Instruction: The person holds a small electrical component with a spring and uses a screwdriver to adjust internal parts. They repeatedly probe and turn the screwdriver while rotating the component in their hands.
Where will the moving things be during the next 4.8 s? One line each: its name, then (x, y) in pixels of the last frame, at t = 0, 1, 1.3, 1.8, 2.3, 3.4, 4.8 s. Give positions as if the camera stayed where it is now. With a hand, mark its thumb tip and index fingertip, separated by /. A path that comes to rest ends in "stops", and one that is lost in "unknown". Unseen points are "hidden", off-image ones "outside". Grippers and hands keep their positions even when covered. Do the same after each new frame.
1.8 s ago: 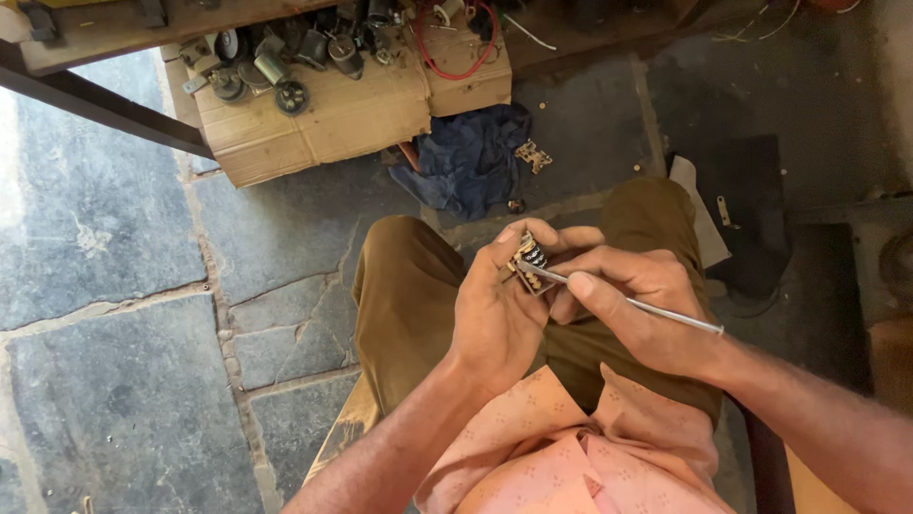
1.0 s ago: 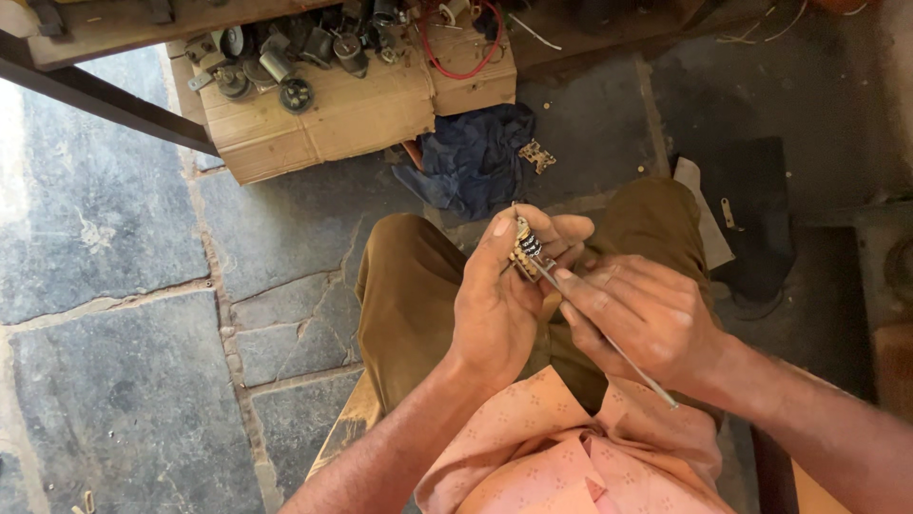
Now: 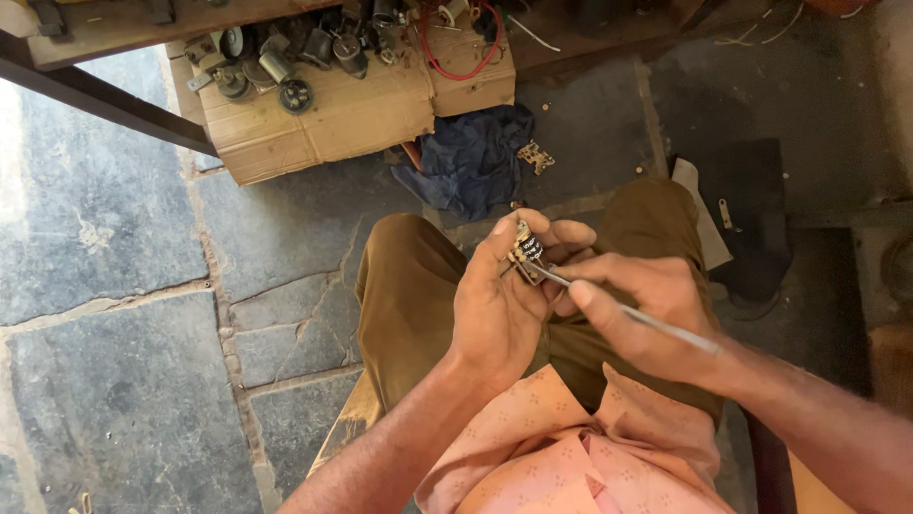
thin metal screwdriver: (622, 307) (629, 294) (625, 305) (601, 326) (624, 316) (598, 326) (622, 304)
left hand: (502, 220)/(539, 227) (511, 229)/(538, 238) (507, 222)/(540, 229) (513, 217)/(558, 231) (523, 234)/(549, 244) (509, 223)/(550, 231) (503, 226)/(544, 238)

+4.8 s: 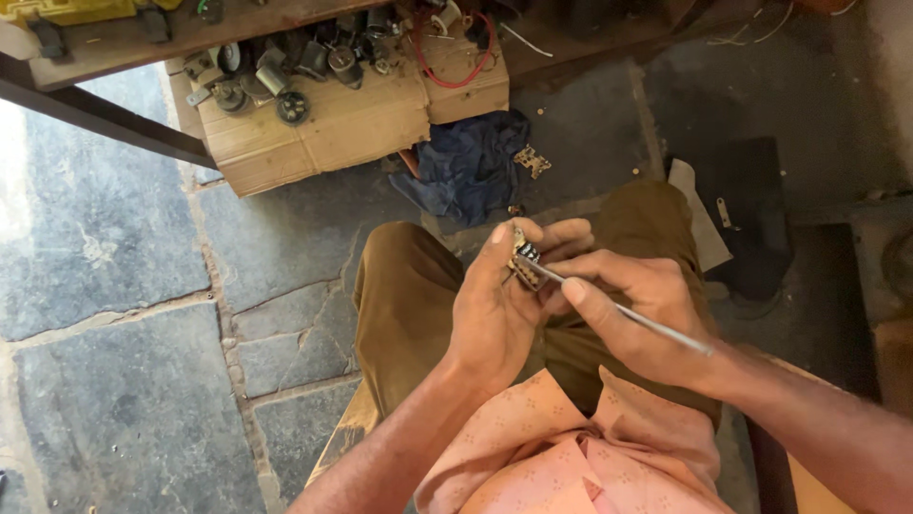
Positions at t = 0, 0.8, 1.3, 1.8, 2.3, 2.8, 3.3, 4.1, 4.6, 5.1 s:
small mechanical counter component with gears and number wheels: (525, 263) (534, 274) (543, 307) (547, 312) (534, 317) (557, 311) (558, 297) (585, 280) (598, 279) (600, 285)
thin metal screwdriver: (615, 306) (612, 345) (638, 330) (631, 322) (627, 323) (644, 308) (658, 298) (639, 284) (636, 290) (640, 279)
left hand: (495, 229)/(536, 241) (512, 251)/(539, 261) (531, 274)/(553, 280) (534, 282)/(555, 273) (511, 273)/(541, 277) (548, 288)/(556, 287) (556, 293)/(556, 266) (596, 316)/(587, 239) (611, 316)/(597, 235) (612, 321)/(601, 242)
right hand: (573, 291)/(555, 275) (570, 320)/(564, 295) (590, 315)/(574, 309) (592, 308)/(569, 301) (599, 312)/(586, 282) (608, 293)/(595, 262) (644, 257)/(596, 248) (602, 275)/(591, 273) (619, 262)/(596, 288) (615, 264)/(588, 273)

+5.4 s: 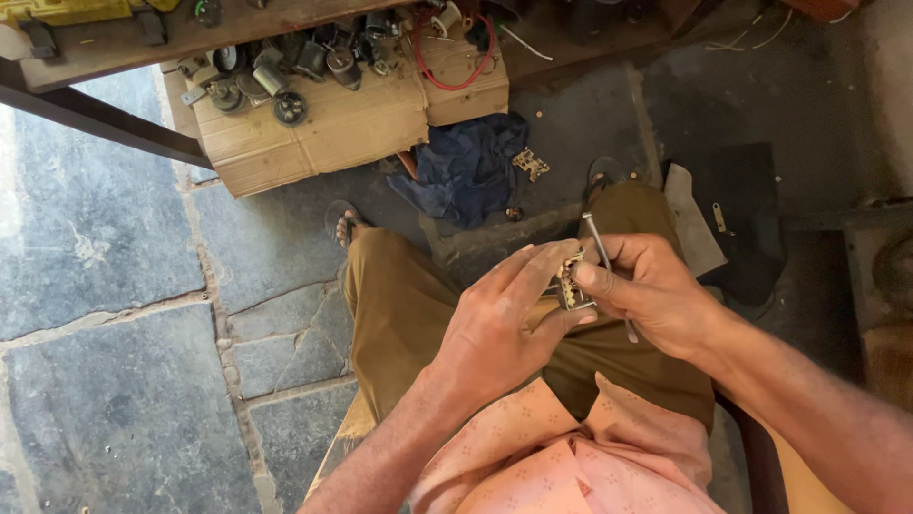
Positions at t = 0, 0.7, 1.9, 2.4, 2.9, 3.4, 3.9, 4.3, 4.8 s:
left hand: (586, 316)/(570, 239) (583, 304)/(563, 229) (574, 305)/(564, 236) (575, 301)/(565, 229) (583, 306)/(568, 231) (582, 307)/(569, 234) (578, 305)/(570, 236) stops

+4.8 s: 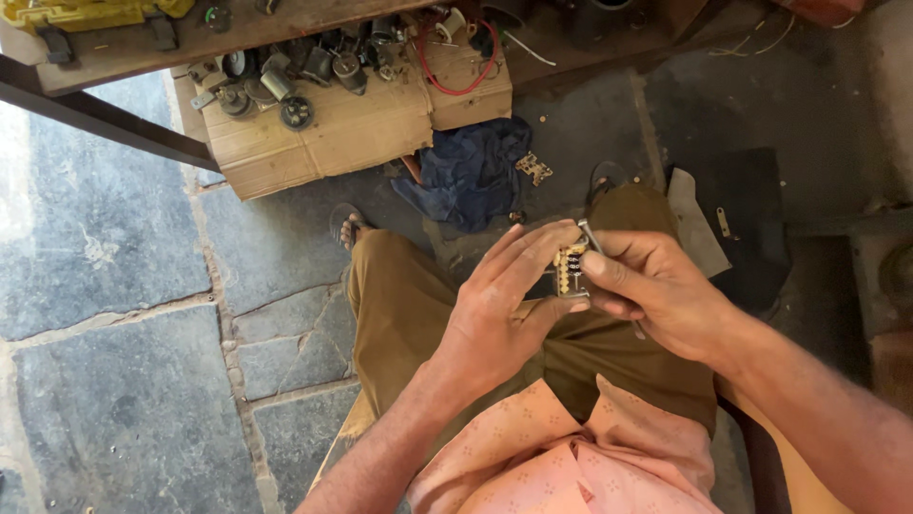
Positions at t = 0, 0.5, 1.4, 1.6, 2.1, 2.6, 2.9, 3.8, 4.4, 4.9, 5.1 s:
right hand: (592, 259)/(565, 271) (589, 268)/(579, 270) (594, 250)/(576, 260) (589, 259)/(565, 259) (582, 274)/(572, 262) (579, 272)/(577, 263) (589, 260)/(562, 263) (578, 273)/(571, 266) stops

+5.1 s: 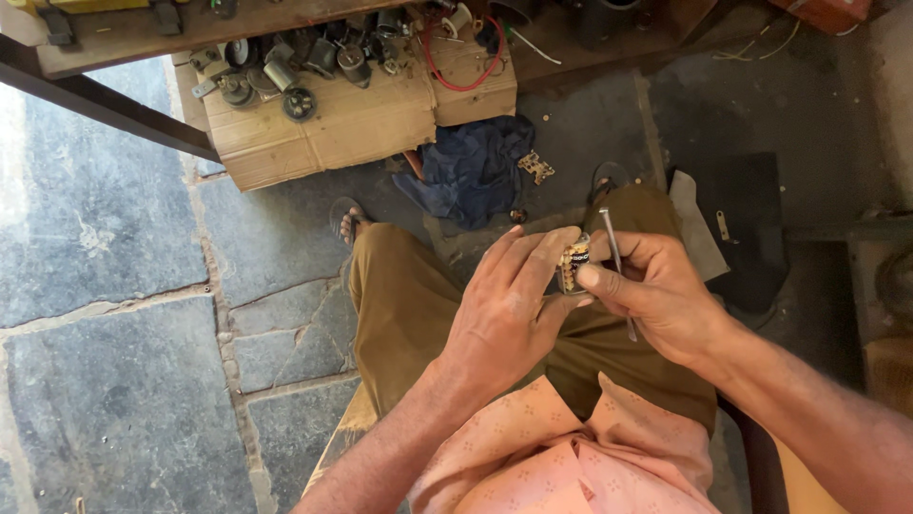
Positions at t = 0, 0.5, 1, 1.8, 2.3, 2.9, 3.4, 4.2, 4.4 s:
small mechanical counter component with gears and number wheels: (573, 267) (575, 265) (576, 267) (579, 269) (576, 269) (579, 271) (573, 267) (580, 289) (574, 294)
thin metal screwdriver: (619, 274) (612, 278) (620, 270) (620, 271) (620, 265) (625, 267) (617, 271) (625, 281) (617, 292)
left hand: (572, 298)/(566, 229) (581, 297)/(568, 226) (583, 299)/(572, 230) (579, 302)/(580, 232) (581, 301)/(577, 229) (568, 302)/(578, 237) (581, 301)/(571, 228) (586, 320)/(578, 252) (583, 327)/(577, 264)
right hand: (588, 275)/(582, 269) (596, 261)/(578, 266) (592, 277)/(576, 263) (590, 279)/(577, 256) (591, 271)/(575, 257) (579, 280)/(587, 270) (598, 259)/(572, 250) (586, 284)/(588, 286) (581, 292)/(579, 291)

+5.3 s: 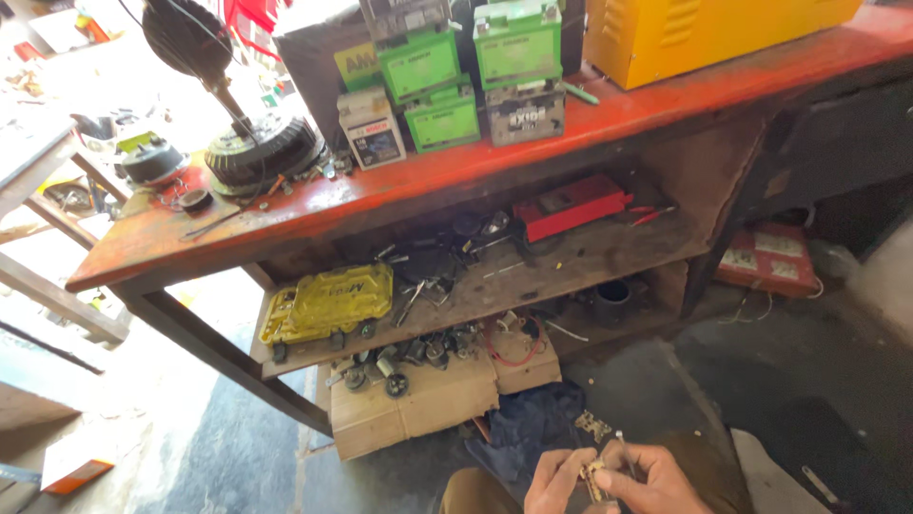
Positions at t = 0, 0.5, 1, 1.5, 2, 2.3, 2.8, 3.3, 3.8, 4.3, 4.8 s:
thin metal screwdriver: (632, 471) (608, 466) (617, 469) (626, 474) (621, 478) (617, 483) (617, 483) (624, 480) (618, 479) (631, 483) (622, 472)
left hand: (612, 505)/(589, 457) (591, 486)/(582, 453) (602, 505)/(581, 457) (611, 513)/(585, 456) (592, 502)/(583, 454) (594, 507)/(583, 453) (594, 507)/(582, 454) (606, 512)/(583, 456) (602, 509)/(586, 455) (603, 512)/(588, 454) (610, 511)/(591, 449)
right hand: (601, 476)/(609, 482) (593, 476)/(579, 461) (592, 487)/(595, 483) (605, 481)/(603, 487) (592, 493)/(589, 481) (592, 488)/(592, 495) (594, 498)/(583, 482) (600, 489)/(585, 483) (597, 494)/(587, 476) (604, 485)/(599, 495) (593, 478)/(598, 480)

